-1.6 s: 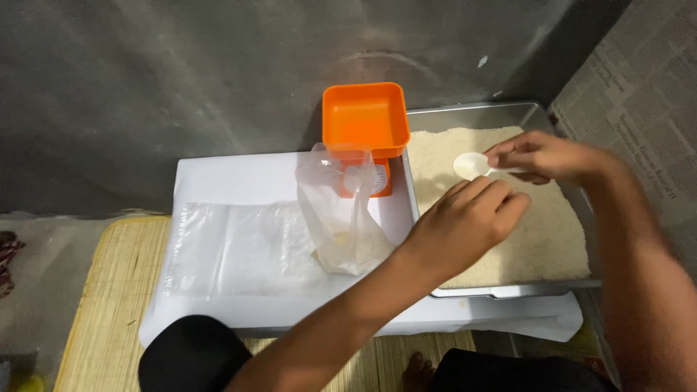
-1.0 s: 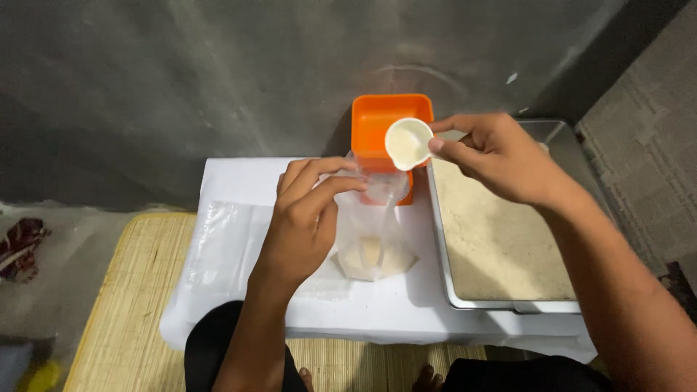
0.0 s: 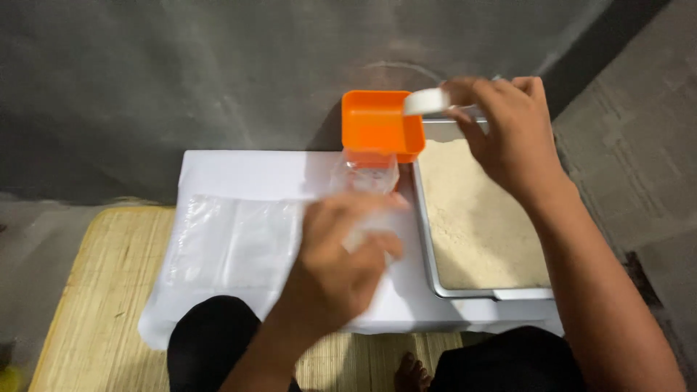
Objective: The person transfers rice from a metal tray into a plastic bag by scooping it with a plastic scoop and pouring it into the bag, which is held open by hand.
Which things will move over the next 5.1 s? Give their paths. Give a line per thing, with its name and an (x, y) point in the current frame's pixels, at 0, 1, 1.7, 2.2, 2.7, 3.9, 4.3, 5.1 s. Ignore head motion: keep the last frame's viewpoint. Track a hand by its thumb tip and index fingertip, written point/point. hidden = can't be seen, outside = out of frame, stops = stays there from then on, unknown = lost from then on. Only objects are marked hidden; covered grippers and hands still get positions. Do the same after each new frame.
white plastic scoop: (428, 102) (512, 190) (424, 132) (371, 137) (371, 141) (497, 192) (508, 194) (439, 138)
clear plastic bag with rice: (366, 196) (366, 196) (366, 196) (363, 223) (366, 220) (378, 210) stops
left hand: (385, 248)/(394, 260) (462, 272)/(454, 238) (395, 245)/(417, 252) (343, 200)/(350, 195) (336, 195)/(342, 192) (463, 275)/(457, 236) (461, 275)/(456, 240) (387, 247)/(416, 248)
right hand: (452, 116)/(450, 94) (527, 186)/(521, 193) (452, 142)/(435, 123) (392, 149)/(384, 121) (394, 155)/(385, 128) (512, 204)/(507, 184) (528, 198)/(513, 191) (472, 147)/(451, 122)

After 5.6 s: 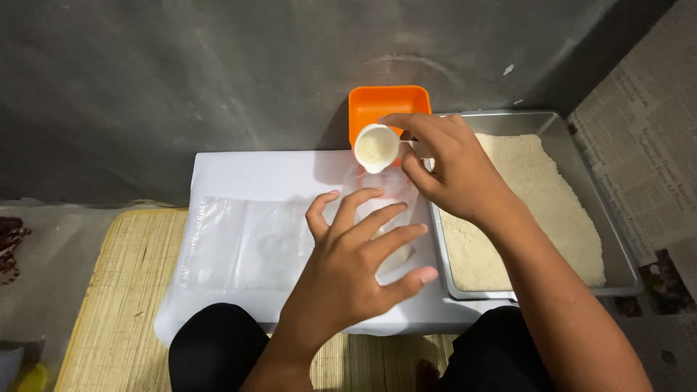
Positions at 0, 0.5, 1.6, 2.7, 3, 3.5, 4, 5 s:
white plastic scoop: (379, 147) (383, 151) (472, 127) (511, 160) (492, 128) (407, 141) (386, 148) (407, 165)
left hand: (433, 275)/(420, 235) (425, 273)/(412, 222) (501, 331)/(511, 326) (469, 280)/(461, 242) (501, 319)/(515, 289) (436, 328)/(471, 325) (435, 284)/(457, 267) (424, 270)/(442, 253)
right hand: (410, 164)/(391, 127) (418, 164)/(398, 136) (492, 137)/(490, 118) (528, 169)/(526, 158) (517, 138)/(511, 118) (424, 141)/(422, 119) (404, 150)/(400, 130) (423, 169)/(438, 175)

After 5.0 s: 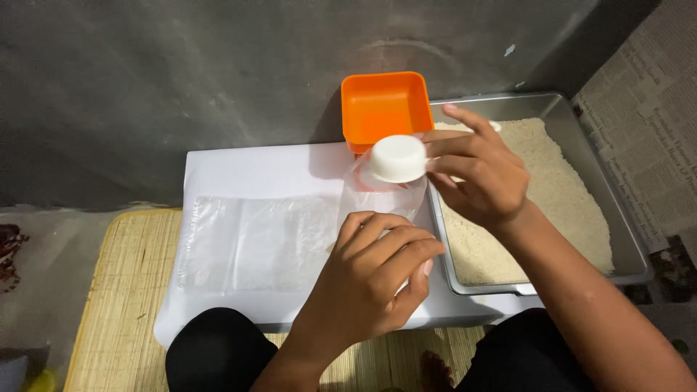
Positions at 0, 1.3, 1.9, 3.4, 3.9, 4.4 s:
white plastic scoop: (400, 158) (510, 171) (445, 106) (424, 168) (497, 121) (473, 122)
clear plastic bag with rice: (379, 204) (379, 204) (379, 204) (364, 206) (374, 191) (377, 197)
left hand: (421, 269)/(439, 250) (471, 270)/(473, 239) (457, 292)/(474, 284) (313, 179)/(322, 186) (303, 175)/(307, 192) (303, 174)/(316, 196)
right hand: (417, 161)/(432, 167) (524, 172)/(518, 158) (461, 140)/(453, 85) (433, 183)/(437, 167) (492, 145)/(508, 116) (537, 174)/(536, 155)

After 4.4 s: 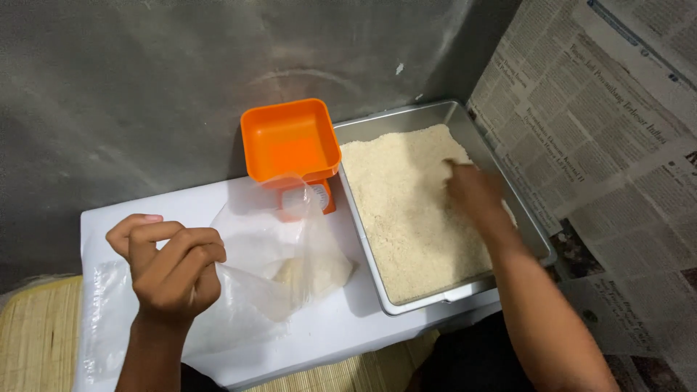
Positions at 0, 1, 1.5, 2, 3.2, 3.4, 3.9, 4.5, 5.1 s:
white plastic scoop: (366, 154) (314, 165) (260, 202) (300, 221) (455, 172) (455, 177) (442, 162) (420, 149) (368, 133)
clear plastic bag with rice: (285, 248) (268, 254) (265, 251) (267, 248) (303, 231) stops
left hand: (195, 243)/(216, 263) (208, 231)/(229, 261) (215, 238)/(227, 258) (194, 236)/(210, 258) (411, 335)/(417, 334) (403, 302)/(415, 279) (392, 285)/(390, 252) (411, 289)/(404, 237) (269, 214)/(276, 192)
right hand: (452, 179)/(448, 160) (339, 193)/(328, 133) (310, 225)/(267, 200) (334, 234)/(299, 193) (467, 186)/(471, 154) (467, 188)/(464, 165) (447, 173)/(452, 154) (428, 163)/(431, 141) (384, 151)/(381, 123)

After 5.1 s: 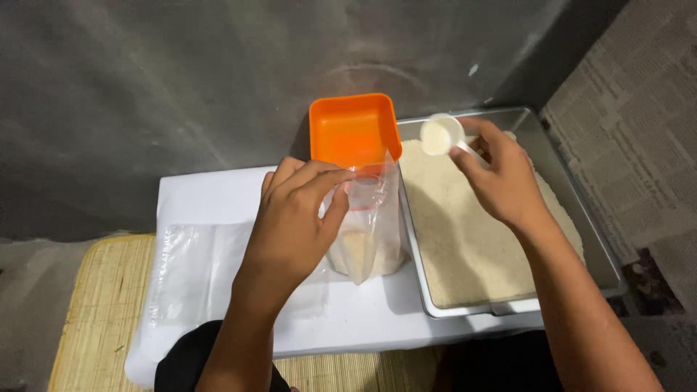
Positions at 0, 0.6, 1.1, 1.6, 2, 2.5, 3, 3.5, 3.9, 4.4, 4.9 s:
white plastic scoop: (443, 135) (355, 154) (383, 134) (524, 177) (474, 178) (486, 153) (445, 133) (362, 157) (357, 160) (421, 115) (477, 188)
left hand: (345, 197)/(354, 178) (342, 187)/(338, 176) (350, 194)/(355, 178) (475, 295)/(476, 254) (465, 288)/(456, 247) (480, 289)/(477, 238) (351, 214)/(355, 191) (345, 203)/(352, 184) (348, 202)/(351, 170) (349, 195)/(352, 176) (358, 200)/(358, 178)
right hand: (458, 155)/(458, 127) (383, 178)/(373, 132) (411, 154)/(410, 135) (540, 190)/(534, 166) (493, 187)/(486, 170) (500, 169)/(498, 151) (460, 152)/(457, 125) (384, 182)/(381, 141) (383, 178)/(370, 157) (444, 143)/(444, 119) (502, 195)/(492, 177)

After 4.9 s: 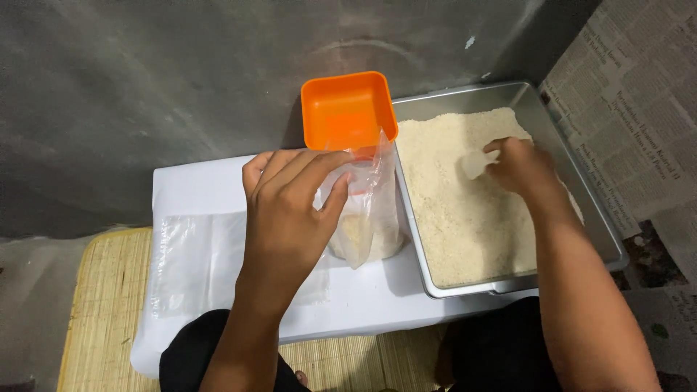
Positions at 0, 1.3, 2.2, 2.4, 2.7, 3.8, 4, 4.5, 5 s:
white plastic scoop: (474, 164) (367, 141) (511, 114) (520, 145) (482, 147) (364, 133) (351, 138) (433, 75) (475, 168)
left hand: (348, 184)/(346, 160) (319, 179)/(317, 144) (486, 290)/(503, 257) (471, 274)/(468, 234) (475, 270)/(465, 232) (335, 181)/(339, 160) (330, 178)/(329, 160) (440, 279)/(450, 248) (474, 273)/(466, 235)
right hand: (500, 171)/(488, 153) (401, 170)/(396, 136) (526, 135)/(532, 106) (528, 157)/(531, 141) (500, 157)/(493, 140) (402, 177)/(387, 126) (396, 178)/(376, 141) (472, 122)/(469, 100) (501, 167)/(503, 146)

